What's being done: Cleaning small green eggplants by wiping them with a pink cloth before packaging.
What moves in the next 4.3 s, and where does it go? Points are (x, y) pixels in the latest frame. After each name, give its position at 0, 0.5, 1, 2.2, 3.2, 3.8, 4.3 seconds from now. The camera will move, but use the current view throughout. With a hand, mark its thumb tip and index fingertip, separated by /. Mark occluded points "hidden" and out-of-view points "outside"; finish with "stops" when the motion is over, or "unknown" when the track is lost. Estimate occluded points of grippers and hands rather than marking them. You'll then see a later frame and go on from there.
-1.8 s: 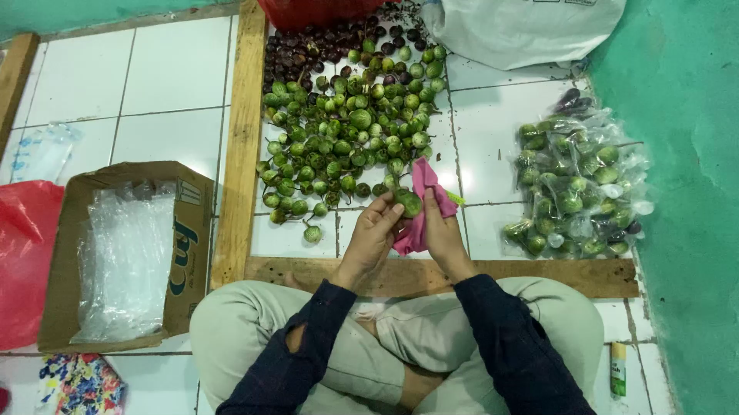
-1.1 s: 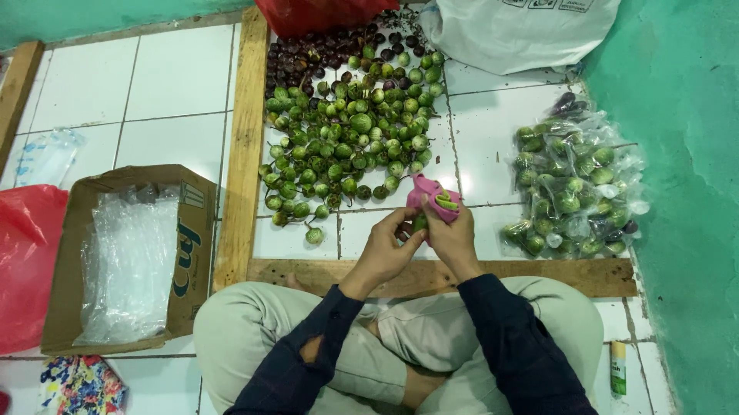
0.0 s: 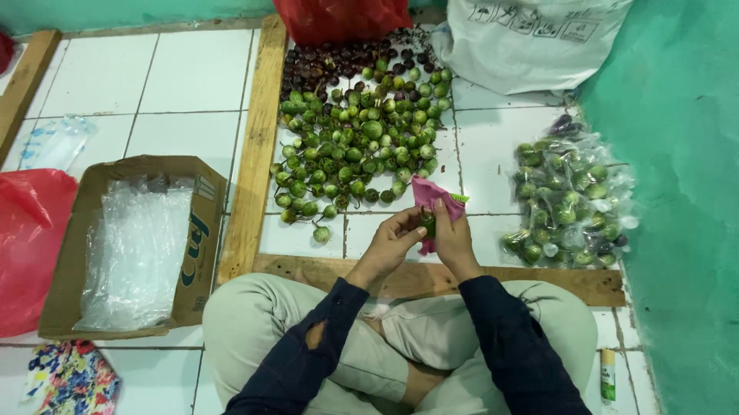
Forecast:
pink cloth: (436, 204) (427, 216) (444, 191) (428, 200) (430, 208) (425, 215) (431, 223)
larger green eggplant with long stem: (426, 221) (408, 215) (420, 226) (410, 209) (414, 217) (401, 227) (383, 273)
left hand: (429, 228)/(429, 208) (415, 218)/(414, 207) (428, 233)/(427, 221) (421, 220)/(416, 193) (414, 218)/(415, 201) (407, 233)/(406, 206) (380, 269)/(366, 257)
right hand: (436, 200)/(430, 202) (420, 217)/(423, 217) (436, 180)/(431, 186) (426, 196)/(413, 209) (432, 203)/(423, 211) (405, 216)/(408, 229) (420, 219)/(411, 226)

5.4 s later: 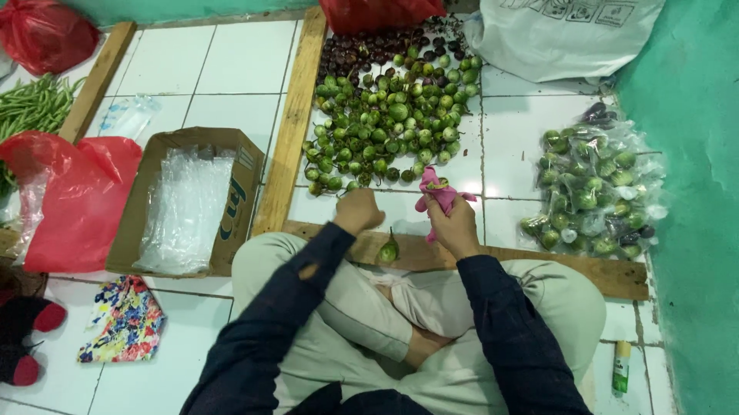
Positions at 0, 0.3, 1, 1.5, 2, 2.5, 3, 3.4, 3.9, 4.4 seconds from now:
pink cloth: (438, 196) (434, 194) (432, 185) (443, 174) (456, 172) (453, 172) (448, 176) (456, 180) (456, 169) (445, 171)
small green eggplant: (352, 187) (370, 189) (419, 197) (424, 182) (442, 181) (439, 186) stops
left hand: (381, 213)/(366, 206) (356, 189)/(351, 188) (426, 202)/(425, 190) (437, 189)/(442, 170) (442, 184)/(440, 174) (443, 192)/(441, 160) (441, 188)/(441, 163) (446, 188)/(443, 171) (445, 200)/(441, 187) (437, 184)/(438, 165)
right hand: (425, 198)/(424, 210) (423, 196)/(420, 206) (429, 187)/(427, 195) (433, 164)/(424, 173) (454, 172)/(450, 169) (453, 171)/(443, 192) (438, 168)/(431, 178) (452, 174)/(444, 186) (437, 174)/(446, 175) (440, 171)/(441, 181)

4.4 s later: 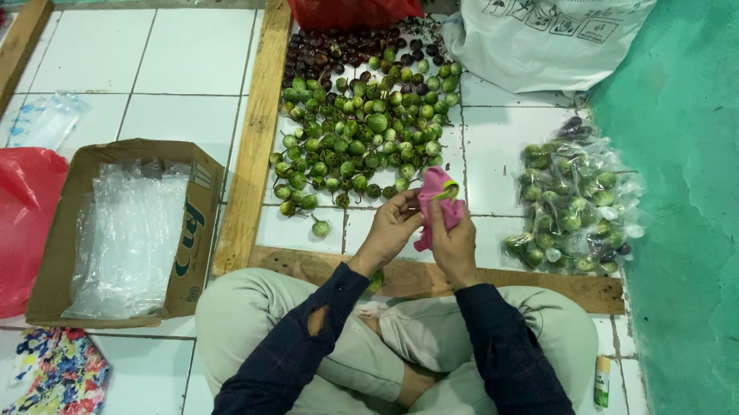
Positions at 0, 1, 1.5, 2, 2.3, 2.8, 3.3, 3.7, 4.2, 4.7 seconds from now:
pink cloth: (439, 202) (449, 203) (451, 202) (440, 199) (452, 204) (441, 214) (445, 220) (442, 222) (437, 218) (428, 217)
small green eggplant: (427, 214) (430, 204) (431, 207) (431, 210) (432, 211) (408, 265) (405, 271) (403, 277) (400, 283) (400, 283)
left hand: (429, 213)/(428, 192) (427, 205)/(430, 192) (432, 224)/(430, 183) (425, 207)/(425, 181) (425, 211)/(427, 192) (412, 274)/(407, 245) (397, 284)/(398, 278) (400, 291)/(396, 274) (354, 210)/(344, 206) (346, 200)/(341, 203)
right hand: (434, 204)/(434, 212) (446, 201)/(435, 214) (433, 205)/(442, 205) (425, 199)/(427, 200) (451, 201)/(443, 210) (442, 210)/(437, 221) (450, 215)/(443, 226) (442, 216)/(437, 228) (445, 210)/(434, 230) (430, 204)/(417, 231)

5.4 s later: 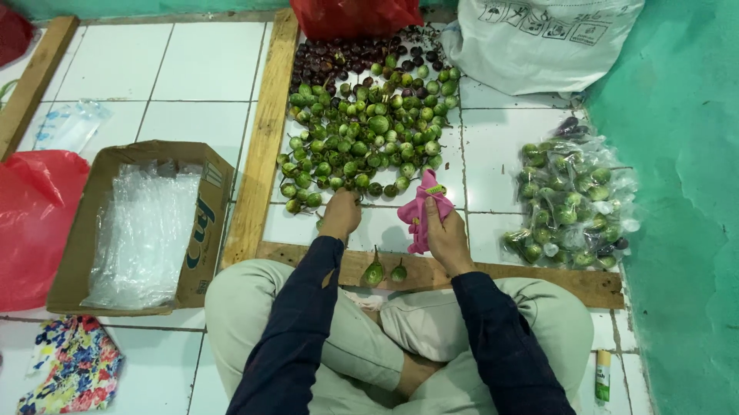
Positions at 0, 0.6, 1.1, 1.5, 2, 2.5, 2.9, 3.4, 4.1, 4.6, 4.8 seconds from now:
pink cloth: (425, 207) (432, 202) (432, 199) (432, 201) (442, 205) stops
small green eggplant: (357, 198) hidden hidden hidden hidden hidden hidden hidden (420, 197) stops
left hand: (356, 208)/(355, 199) (421, 208)/(424, 195) (415, 199)/(419, 195) (420, 204)/(421, 185) (432, 215)/(427, 196) (429, 212)/(429, 191) (429, 212)/(428, 192) (431, 212)/(430, 193) (418, 197)/(423, 190) (417, 197)/(427, 185) (425, 207)/(411, 177)
right hand: (424, 197)/(419, 224) (430, 201)/(427, 214) (417, 196)/(421, 198) (430, 205)/(422, 212) (441, 201)/(436, 206) (435, 197)/(429, 208) (435, 198)/(429, 206) (438, 200)/(432, 207) (438, 194)/(444, 175) (436, 192)/(431, 194) (449, 186)/(432, 204)

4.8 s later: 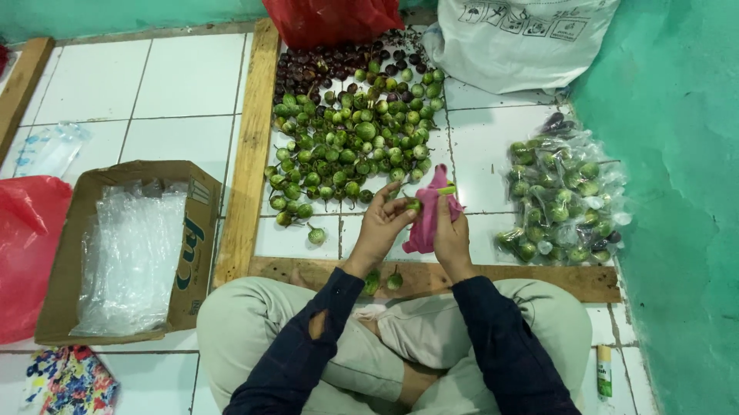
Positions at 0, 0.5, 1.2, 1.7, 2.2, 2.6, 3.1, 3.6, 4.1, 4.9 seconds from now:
pink cloth: (432, 207) (431, 206) (425, 219) (423, 222) (417, 257) (416, 261) stops
small green eggplant: (412, 206) (413, 216) (416, 210) (361, 239) (357, 252) (354, 263) (351, 274) stops
left hand: (415, 213)/(400, 182) (422, 230)/(417, 187) (420, 219)/(418, 199) (375, 241)/(367, 236) (354, 272)/(345, 272) (347, 278)/(342, 282) (274, 292)/(263, 282) (193, 283)/(200, 277) (193, 254)/(193, 257) (198, 246)/(204, 241)
right hand: (437, 191)/(422, 209) (416, 202)/(424, 200) (427, 201)/(421, 206) (421, 215)/(423, 221) (406, 279)/(426, 264) (410, 260)/(434, 234) (345, 271)/(351, 257) (160, 306)/(176, 285) (158, 298)/(174, 283) (273, 196)/(281, 203)

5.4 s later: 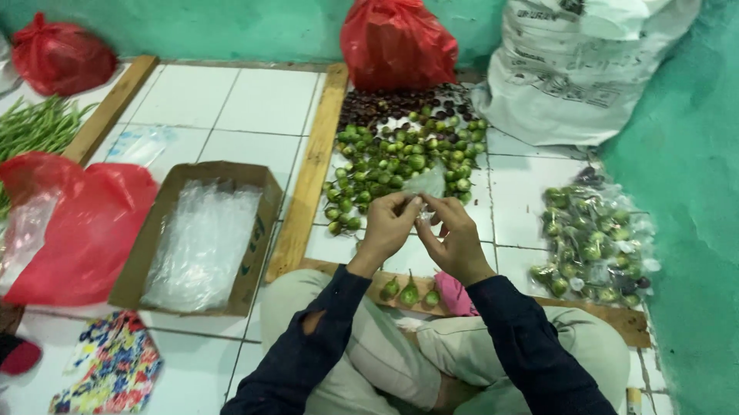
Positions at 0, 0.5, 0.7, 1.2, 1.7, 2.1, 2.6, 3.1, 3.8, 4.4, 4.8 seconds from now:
small green eggplant: (432, 299) (432, 299) (432, 299) (432, 299) (432, 299) (432, 299) (432, 299) (441, 274) (459, 229) (454, 227) (445, 223)
small clear plastic bag: (425, 188) (464, 199) (452, 185) (435, 220) (431, 231) (448, 231) (444, 228) (432, 204) (434, 204) (444, 235) (444, 237)
left hand: (421, 199)/(425, 204) (444, 213)/(443, 213) (436, 222)/(439, 219) (429, 214)/(433, 215) (427, 225)/(424, 227) (435, 232)/(437, 222) (438, 213)/(433, 217) (416, 204)/(418, 201) (420, 206)/(422, 204) (446, 222)/(446, 222) (438, 218)/(438, 219)
right hand: (417, 222)/(421, 194) (451, 216)/(449, 215) (471, 209)/(469, 209) (450, 227)/(446, 225) (448, 229)/(445, 227) (463, 226)/(468, 214) (455, 224)/(467, 229) (431, 294)/(429, 287) (463, 226)/(448, 222) (450, 224)/(453, 219) (455, 222)/(454, 220)

